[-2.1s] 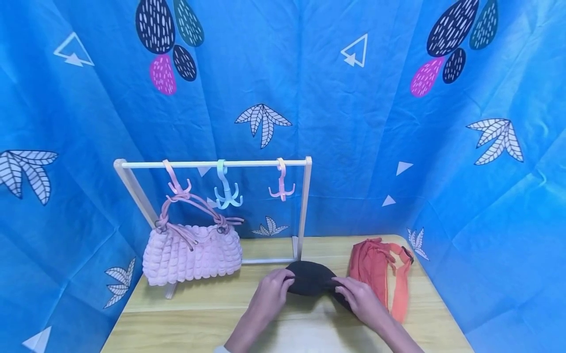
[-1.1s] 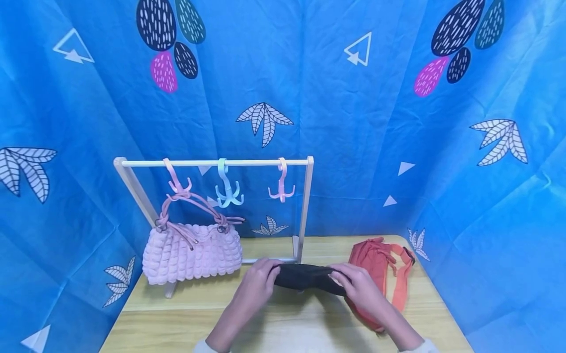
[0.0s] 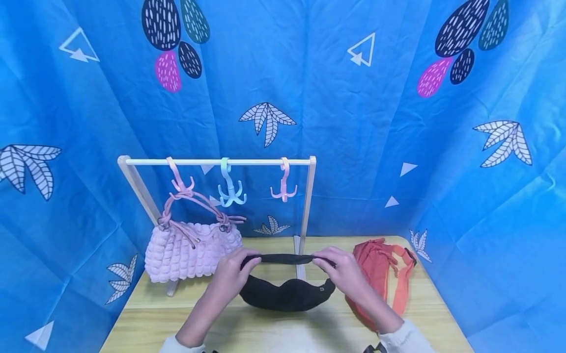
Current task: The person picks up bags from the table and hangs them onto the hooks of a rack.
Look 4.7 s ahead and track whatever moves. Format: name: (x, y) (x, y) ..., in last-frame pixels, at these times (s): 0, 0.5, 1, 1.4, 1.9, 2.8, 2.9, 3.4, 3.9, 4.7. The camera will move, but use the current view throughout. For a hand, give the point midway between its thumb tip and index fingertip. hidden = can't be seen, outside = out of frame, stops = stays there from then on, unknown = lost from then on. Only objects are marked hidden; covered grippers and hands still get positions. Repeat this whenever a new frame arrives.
black shoulder bag: (287, 294) (276, 284) (263, 283) (260, 268) (252, 266) (245, 257) (245, 257) (241, 251) (239, 245) (237, 243)
left hand: (256, 258) (243, 252) (231, 238) (225, 231) (218, 218) (212, 205) (211, 204) (208, 197) (207, 192) (205, 192)
right hand: (309, 260) (299, 250) (289, 238) (284, 230) (278, 221) (270, 209) (270, 208) (266, 198) (265, 192) (261, 187)

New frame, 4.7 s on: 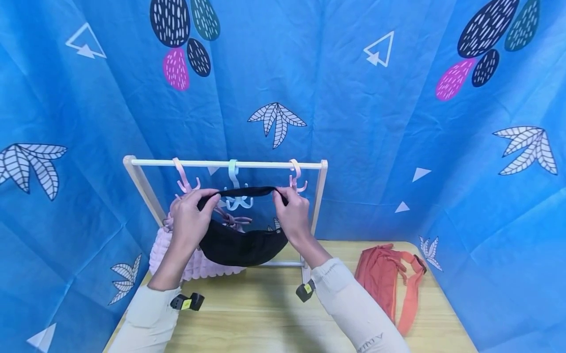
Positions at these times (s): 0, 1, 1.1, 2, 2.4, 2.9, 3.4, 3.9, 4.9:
black shoulder bag: (244, 248) (243, 256) (243, 258) (244, 266) (245, 268) stops
left hand: (212, 194) (212, 202) (212, 203) (217, 213) (218, 218) (221, 225) (221, 226) (218, 226) (216, 230)
right hand: (270, 191) (266, 203) (266, 206) (261, 223) (262, 229) (263, 236) (261, 240) (262, 243) (269, 248)

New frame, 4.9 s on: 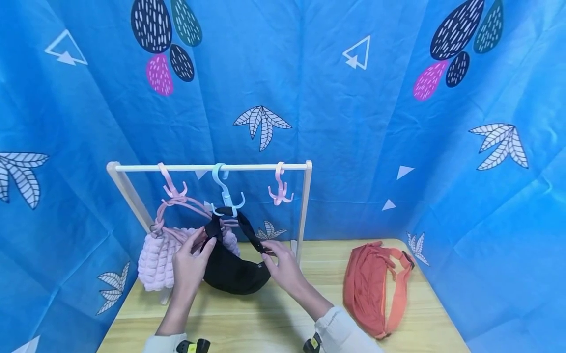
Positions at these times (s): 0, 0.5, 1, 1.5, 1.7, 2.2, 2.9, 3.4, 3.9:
black shoulder bag: (235, 274) (236, 272) (236, 270) (238, 260) stops
left hand: (203, 234) (204, 237) (204, 241) (210, 249) (213, 250) (220, 257) (232, 264) (239, 269) (251, 275)
right hand: (258, 249) (261, 252) (265, 256) (270, 263) (273, 265) (281, 270) (293, 275) (301, 279) (317, 286)

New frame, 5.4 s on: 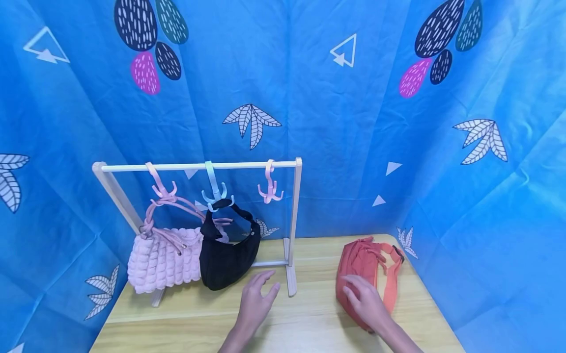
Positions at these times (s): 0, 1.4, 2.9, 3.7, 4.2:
left hand: (273, 279) (298, 286) (329, 294) (339, 300) (349, 304)
right hand: (340, 284) (366, 292) (383, 291) (387, 292) (388, 292)

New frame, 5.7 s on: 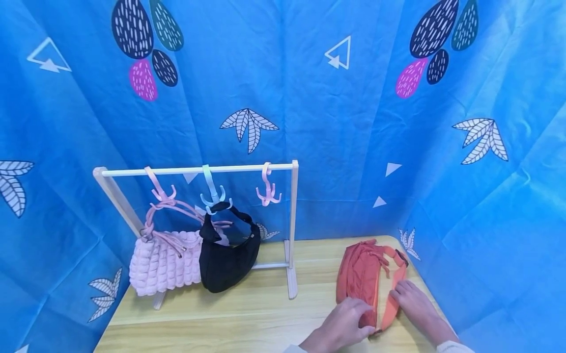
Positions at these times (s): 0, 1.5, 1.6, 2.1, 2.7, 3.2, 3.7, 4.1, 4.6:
orange waist bag: (359, 283) (359, 284) (359, 284) (357, 285) (357, 286) (356, 288) (352, 288) (350, 288) (347, 287)
left hand: (372, 321) (372, 327) (371, 327) (365, 330) (366, 332) (352, 331) (342, 322) (337, 317) (331, 312)
right hand: (395, 296) (386, 311) (385, 312) (381, 316) (377, 319) (375, 319) (373, 315) (372, 309) (365, 300)

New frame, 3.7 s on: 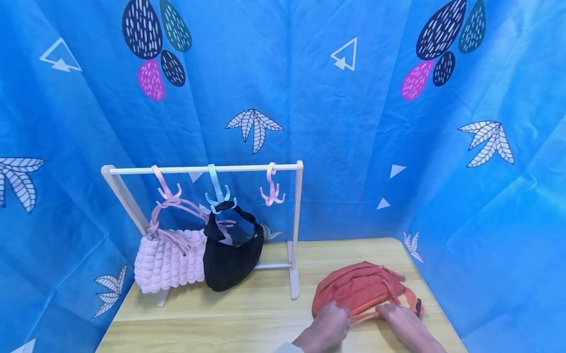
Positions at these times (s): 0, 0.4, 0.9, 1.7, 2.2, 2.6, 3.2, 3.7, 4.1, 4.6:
orange waist bag: (356, 289) (353, 289) (351, 288) (345, 290) (338, 292) (333, 291) (325, 293) (316, 299) (309, 298) (304, 305)
left hand: (345, 323) (340, 318) (334, 313) (327, 303) (321, 298) (315, 294) (308, 285) (300, 277) (293, 273) (288, 269)
right hand: (376, 317) (375, 311) (368, 301) (358, 292) (351, 289) (348, 285) (336, 281) (327, 276) (324, 279) (323, 281)

